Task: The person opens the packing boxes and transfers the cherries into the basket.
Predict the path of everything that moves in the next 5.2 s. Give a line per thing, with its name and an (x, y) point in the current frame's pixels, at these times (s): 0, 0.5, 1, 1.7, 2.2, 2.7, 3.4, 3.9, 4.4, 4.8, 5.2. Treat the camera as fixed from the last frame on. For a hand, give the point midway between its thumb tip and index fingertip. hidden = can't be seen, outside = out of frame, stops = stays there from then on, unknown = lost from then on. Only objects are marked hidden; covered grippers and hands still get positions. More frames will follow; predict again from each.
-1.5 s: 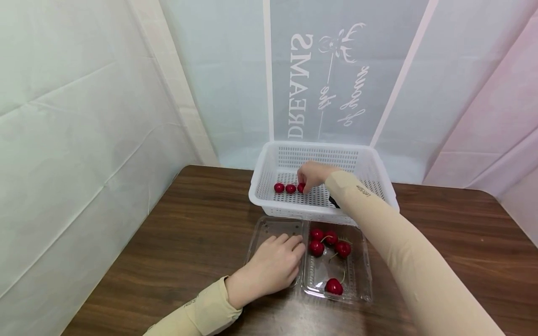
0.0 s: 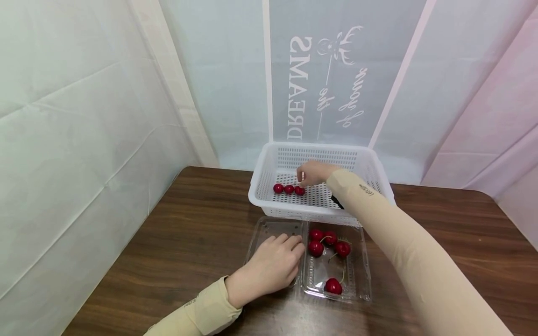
right hand: (305, 186) (308, 182) (313, 187) (326, 194) (330, 208) (335, 225) (338, 250) (338, 263) (338, 277) (339, 286) (338, 287)

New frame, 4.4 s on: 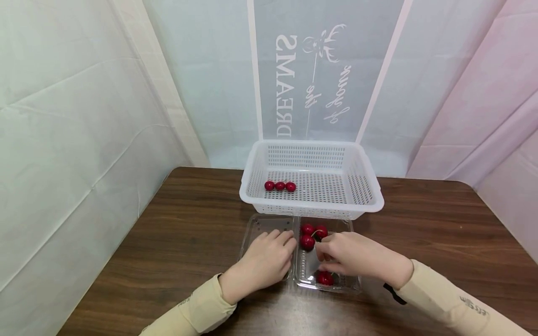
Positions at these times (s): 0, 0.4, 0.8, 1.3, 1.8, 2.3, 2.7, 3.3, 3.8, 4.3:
red cherry: (324, 278) (324, 276) (323, 275) (322, 274) (322, 271) (321, 267) (321, 265) (324, 257) (325, 248) (328, 237)
right hand: (327, 268) (329, 277) (328, 278) (327, 277) (327, 277) (325, 270) (325, 269) (328, 261) (329, 252) (333, 242)

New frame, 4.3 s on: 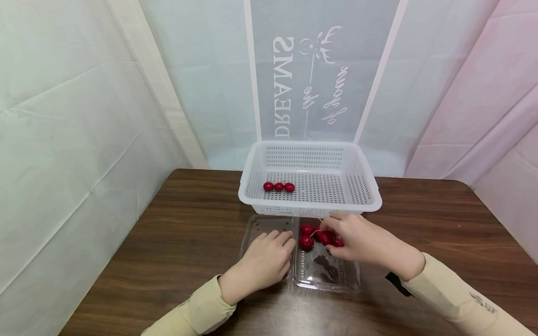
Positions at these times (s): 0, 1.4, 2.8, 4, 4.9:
red cherry: (326, 237) (323, 208) (315, 186) (306, 177) (300, 174)
right hand: (331, 242) (328, 211) (320, 190) (310, 180) (304, 177)

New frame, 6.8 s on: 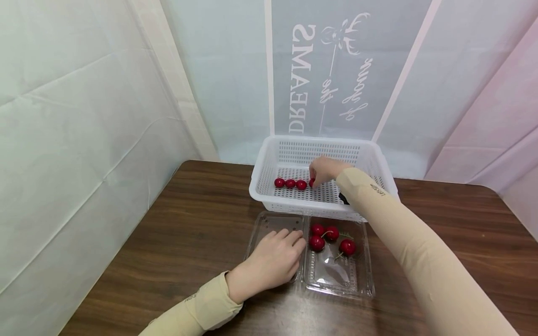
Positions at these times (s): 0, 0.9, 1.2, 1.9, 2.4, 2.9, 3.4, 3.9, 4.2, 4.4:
right hand: (318, 186) (316, 187) (316, 188) (316, 184) (320, 178) (323, 177) (326, 180) (329, 184) (333, 190) (336, 194)

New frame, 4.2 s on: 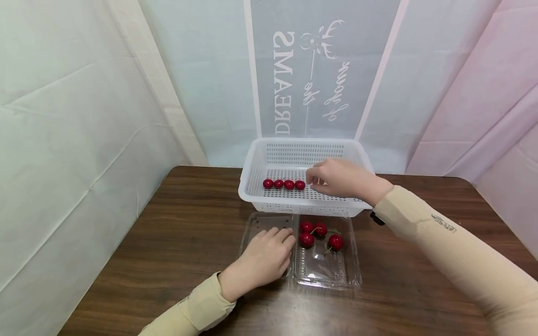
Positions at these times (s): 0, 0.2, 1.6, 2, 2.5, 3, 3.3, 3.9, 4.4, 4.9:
red cherry: (335, 242) (335, 242) (335, 242) (335, 242) (335, 242) (335, 242) (335, 242) (333, 244) (329, 247) (325, 249)
right hand: (316, 187) (319, 191) (331, 229) (336, 236) (340, 237) (340, 240) (340, 242) (337, 250) (333, 253) (329, 255)

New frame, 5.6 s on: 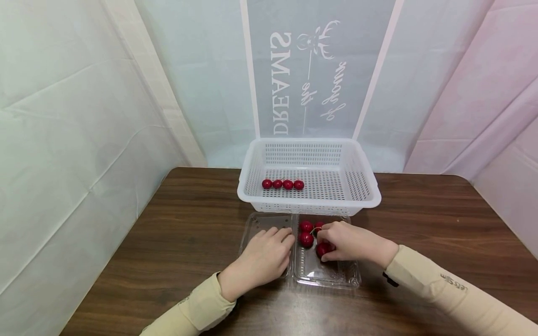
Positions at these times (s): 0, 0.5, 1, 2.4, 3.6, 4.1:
red cherry: (324, 250) (325, 246) (325, 241) (327, 211) (320, 184) (317, 178)
right hand: (327, 256) (328, 253) (327, 248) (330, 217) (323, 189) (320, 183)

